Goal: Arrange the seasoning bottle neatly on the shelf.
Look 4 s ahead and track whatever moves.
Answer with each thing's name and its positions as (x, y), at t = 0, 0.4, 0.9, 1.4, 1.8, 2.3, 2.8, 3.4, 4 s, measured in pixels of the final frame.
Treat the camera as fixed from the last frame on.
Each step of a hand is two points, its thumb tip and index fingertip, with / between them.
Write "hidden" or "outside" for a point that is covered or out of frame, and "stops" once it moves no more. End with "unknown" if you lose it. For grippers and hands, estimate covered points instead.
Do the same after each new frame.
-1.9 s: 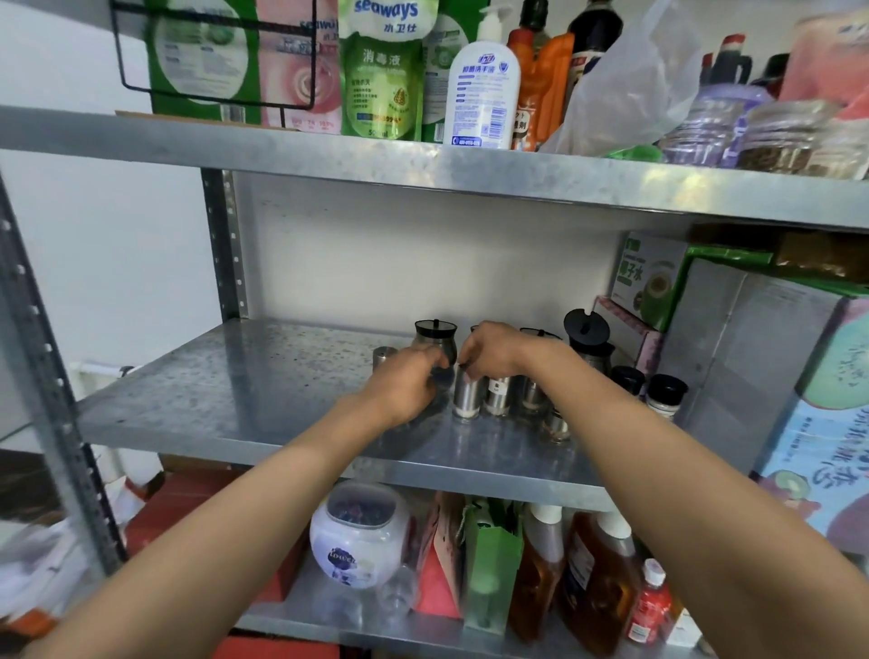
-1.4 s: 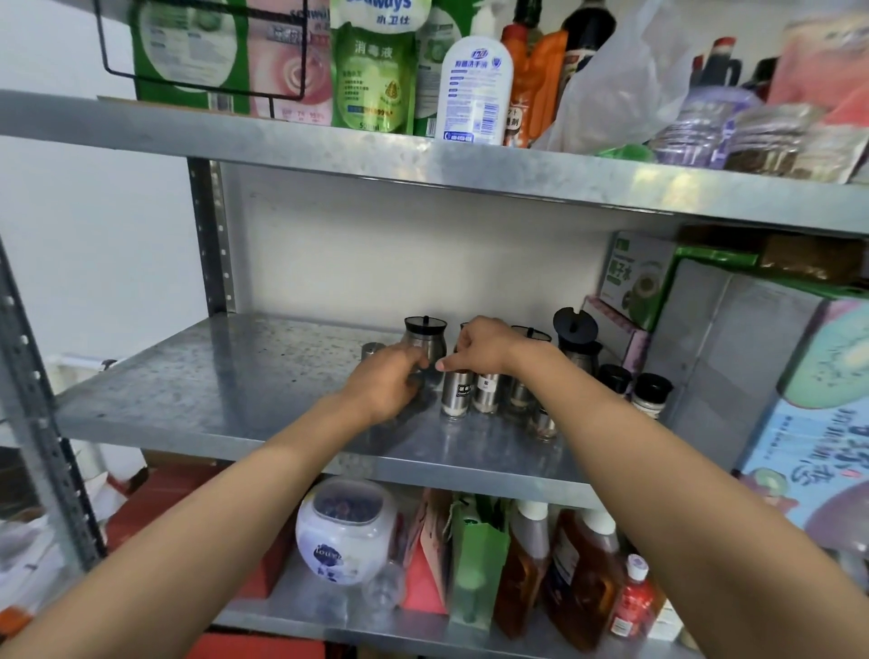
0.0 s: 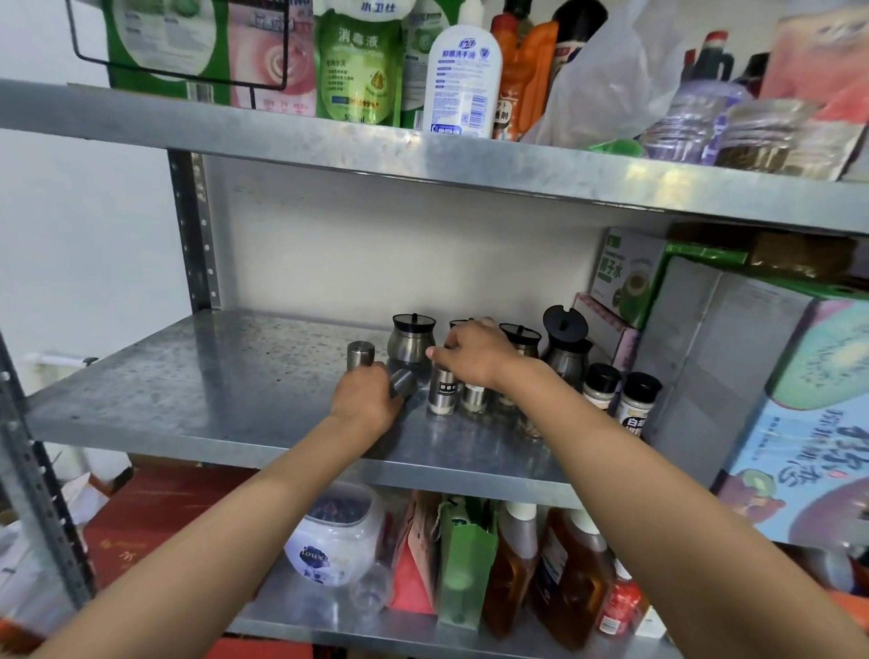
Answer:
left hand: (399, 389)/(379, 386) (418, 392)/(387, 399) (389, 391)/(371, 397) (400, 390)/(395, 376) (405, 402)/(389, 390) (397, 411)/(387, 401) (361, 392)/(366, 382) (353, 386)/(359, 376) (342, 382)/(345, 369)
right hand: (429, 347)/(453, 361) (434, 330)/(456, 356) (441, 332)/(458, 360) (437, 330)/(448, 349) (429, 336)/(440, 356) (408, 345)/(412, 356) (385, 362)/(413, 369) (392, 362)/(400, 359) (407, 369)/(412, 370)

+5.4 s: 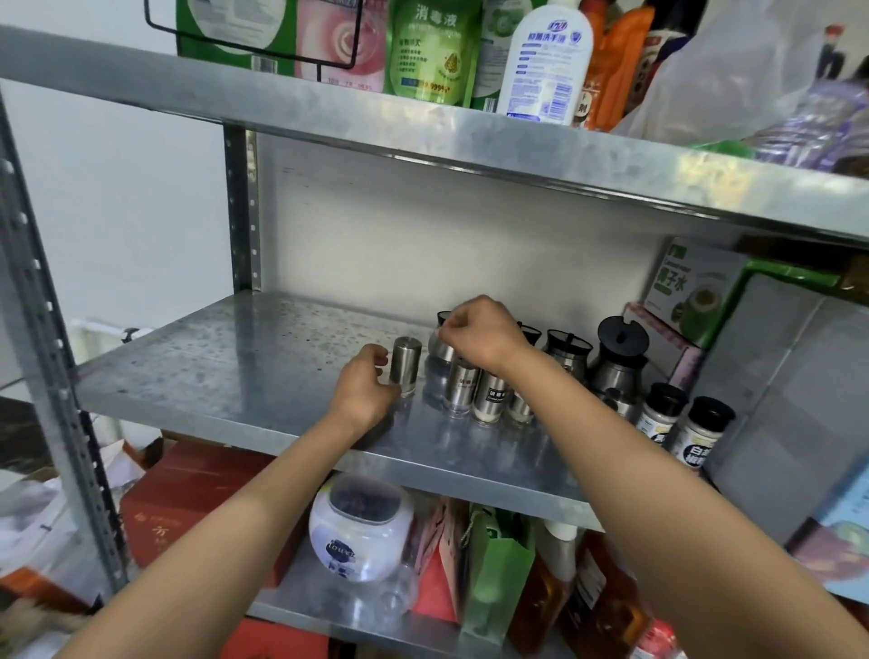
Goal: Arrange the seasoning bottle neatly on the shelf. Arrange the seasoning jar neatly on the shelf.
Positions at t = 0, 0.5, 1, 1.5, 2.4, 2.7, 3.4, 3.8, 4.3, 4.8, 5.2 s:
left hand: (396, 382)/(385, 354) (358, 370)/(356, 346) (358, 375)/(357, 350) (360, 378)/(363, 352) (359, 380)/(361, 356) (361, 378)/(360, 355) (482, 355)/(490, 325) (587, 369)/(596, 333) (608, 354)/(619, 333) (613, 350)/(628, 324) (609, 350)/(624, 322)
right hand: (444, 333)/(445, 342) (388, 337)/(420, 343) (405, 347)/(406, 343) (398, 345)/(412, 347) (415, 351)/(408, 346) (407, 351)/(402, 342) (584, 344)/(565, 348) (693, 365)/(667, 365) (689, 342)/(668, 337) (692, 323)/(682, 321) (666, 323)/(655, 321)

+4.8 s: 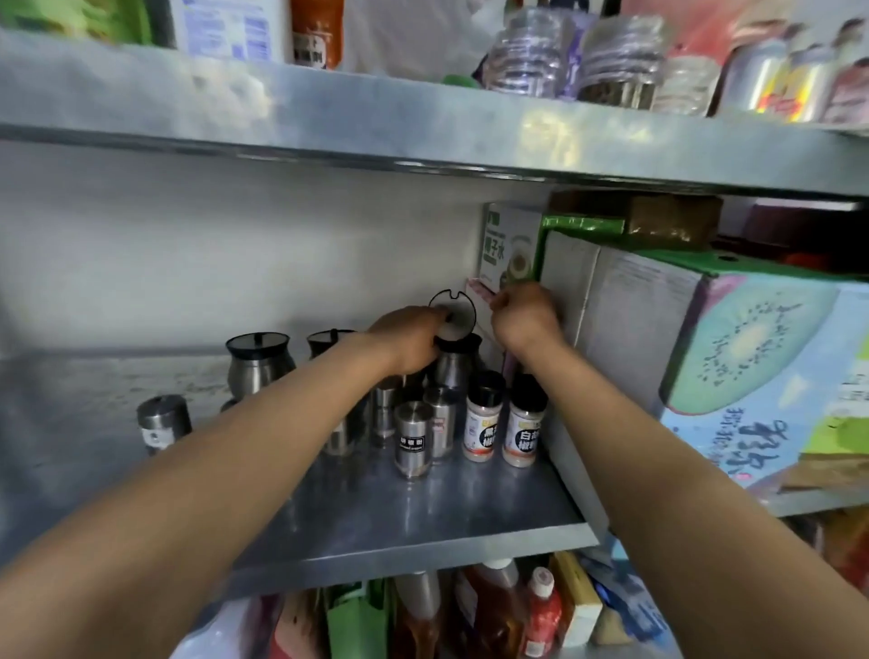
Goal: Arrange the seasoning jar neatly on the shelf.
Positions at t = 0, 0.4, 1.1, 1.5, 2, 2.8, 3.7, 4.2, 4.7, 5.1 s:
left hand: (434, 342)/(448, 307) (433, 341)/(447, 305) (396, 330)/(405, 303) (393, 337)/(402, 315) (393, 339)/(401, 334) (410, 345)/(396, 329) (370, 332)/(373, 299) (345, 318)/(351, 295) (335, 324)/(342, 301) (328, 340)/(339, 325)
right hand: (506, 294)/(500, 292) (485, 298)/(479, 297) (438, 347)/(452, 334) (424, 325)/(457, 329) (443, 350)/(446, 337) (453, 306)/(467, 316) (399, 342)/(387, 328) (387, 360)/(389, 345) (378, 335)/(385, 324) (383, 351)/(386, 347)

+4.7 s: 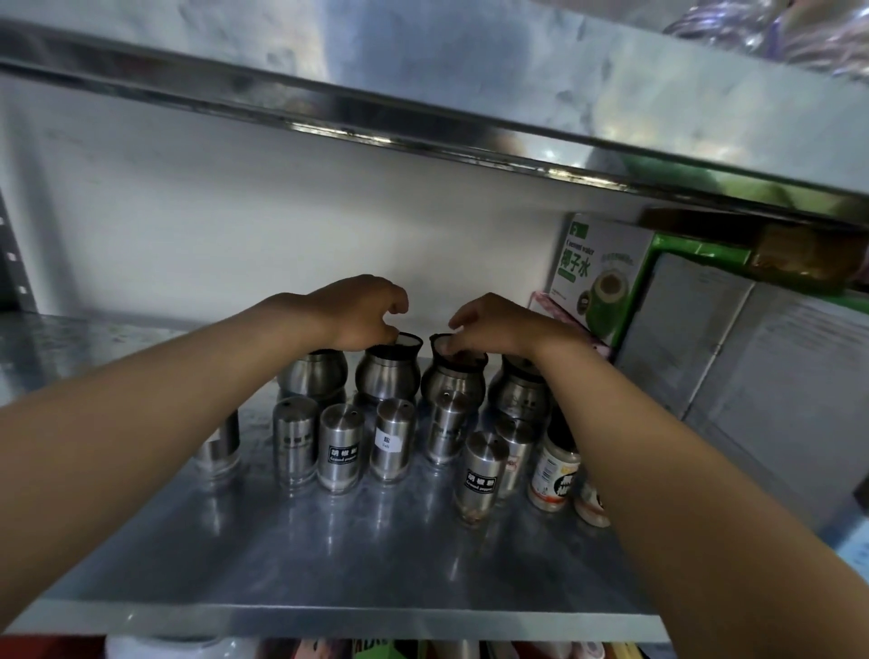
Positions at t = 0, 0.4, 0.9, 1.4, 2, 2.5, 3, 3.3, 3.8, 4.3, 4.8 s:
left hand: (400, 328)/(408, 302) (388, 344)/(401, 328) (336, 326)/(373, 311) (337, 319)/(353, 299) (337, 309)/(327, 325) (348, 320)/(366, 328) (376, 337)/(377, 342) (376, 337)/(377, 348) (361, 340)/(368, 339) (363, 341)/(371, 341) (312, 311)/(332, 314)
right hand: (444, 346)/(450, 333) (446, 364)/(448, 359) (387, 323)/(416, 327) (380, 317)/(406, 316) (392, 332)/(391, 334) (396, 335)/(395, 335) (389, 337)/(389, 335) (392, 337)/(393, 336) (378, 338)/(393, 331) (395, 339)/(388, 336) (380, 348)/(375, 343)

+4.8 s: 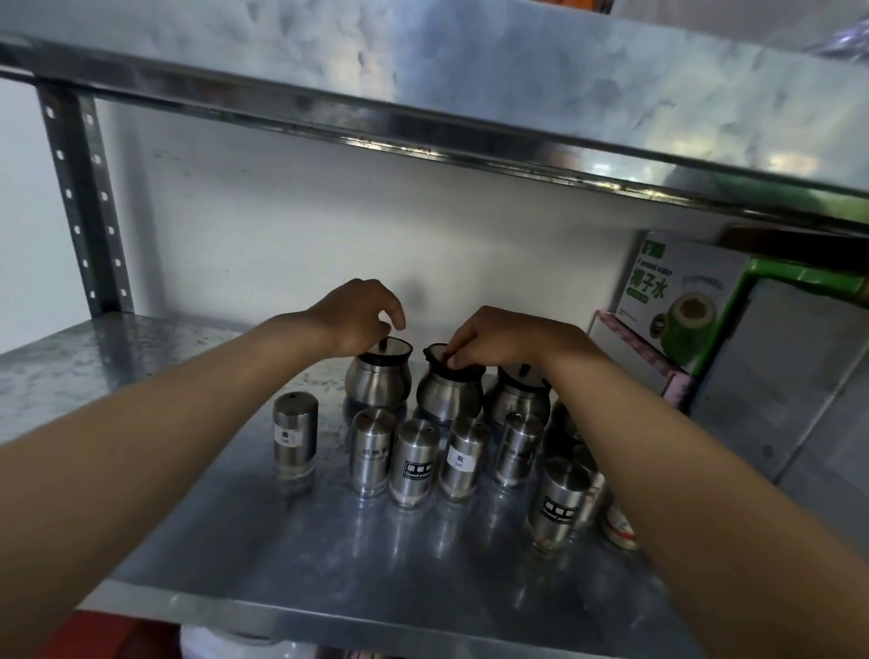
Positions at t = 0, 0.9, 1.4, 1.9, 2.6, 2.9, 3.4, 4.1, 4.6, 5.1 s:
white pepper bottle with black cap: hidden hidden hidden hidden hidden hidden (713, 511) (713, 511) (712, 536) (706, 529)
round steel seasoning jar with black lid: (379, 378) (379, 378) (379, 378) (363, 378) (354, 386) (362, 381) (361, 378) (381, 377) stops
left hand: (385, 324)/(403, 328) (374, 342)/(382, 350) (321, 333)/(351, 336) (298, 323)/(333, 333) (289, 357)/(324, 357) (288, 353)/(320, 352) (284, 330)/(314, 334) (509, 376)/(522, 378) (662, 451)/(653, 417) (700, 469)/(662, 447)
right hand: (449, 363)/(443, 357) (425, 364)/(462, 358) (420, 335)/(417, 332) (378, 362)/(359, 344) (358, 373)/(359, 359) (361, 369)/(362, 351) (342, 351)/(373, 319) (625, 397)/(595, 380) (729, 478)/(705, 428) (736, 473)/(715, 405)

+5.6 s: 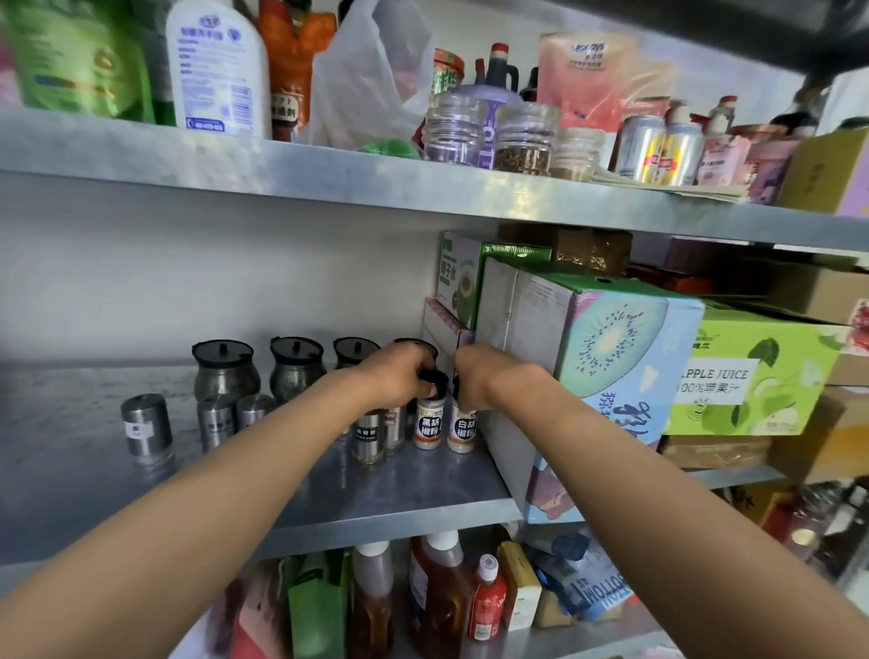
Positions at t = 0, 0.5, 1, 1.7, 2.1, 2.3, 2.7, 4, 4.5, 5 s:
steel shaker with black label: (255, 410) (255, 410) (255, 410) (255, 410) (255, 410) (255, 410) (255, 410) (255, 410) (255, 410) (253, 429)
steel shaker with etched lettering: (343, 411) (343, 411) (343, 411) (343, 411) (343, 411) (343, 411) (343, 411) (340, 420) (338, 420) (335, 430)
steel shaker with black label: (369, 436) (366, 433) (364, 429) (375, 425) (372, 416) (373, 416) (367, 416) (367, 416) (367, 416) hidden
left hand: (432, 391)/(432, 373) (386, 409)/(371, 399) (364, 420)/(368, 407) (381, 419)/(367, 402) (385, 401)/(380, 381) (383, 405)/(380, 384) (319, 363)/(344, 357) (324, 408)/(315, 395) (274, 370)/(262, 386) (221, 421)/(217, 411)
right hand: (469, 392)/(464, 343) (422, 376)/(407, 349) (388, 418)/(392, 399) (405, 408)/(394, 392) (407, 410)/(394, 387) (406, 410)/(394, 386) (369, 376)/(375, 369) (327, 416)/(349, 389) (310, 406)/(314, 367) (250, 433)/(243, 399)

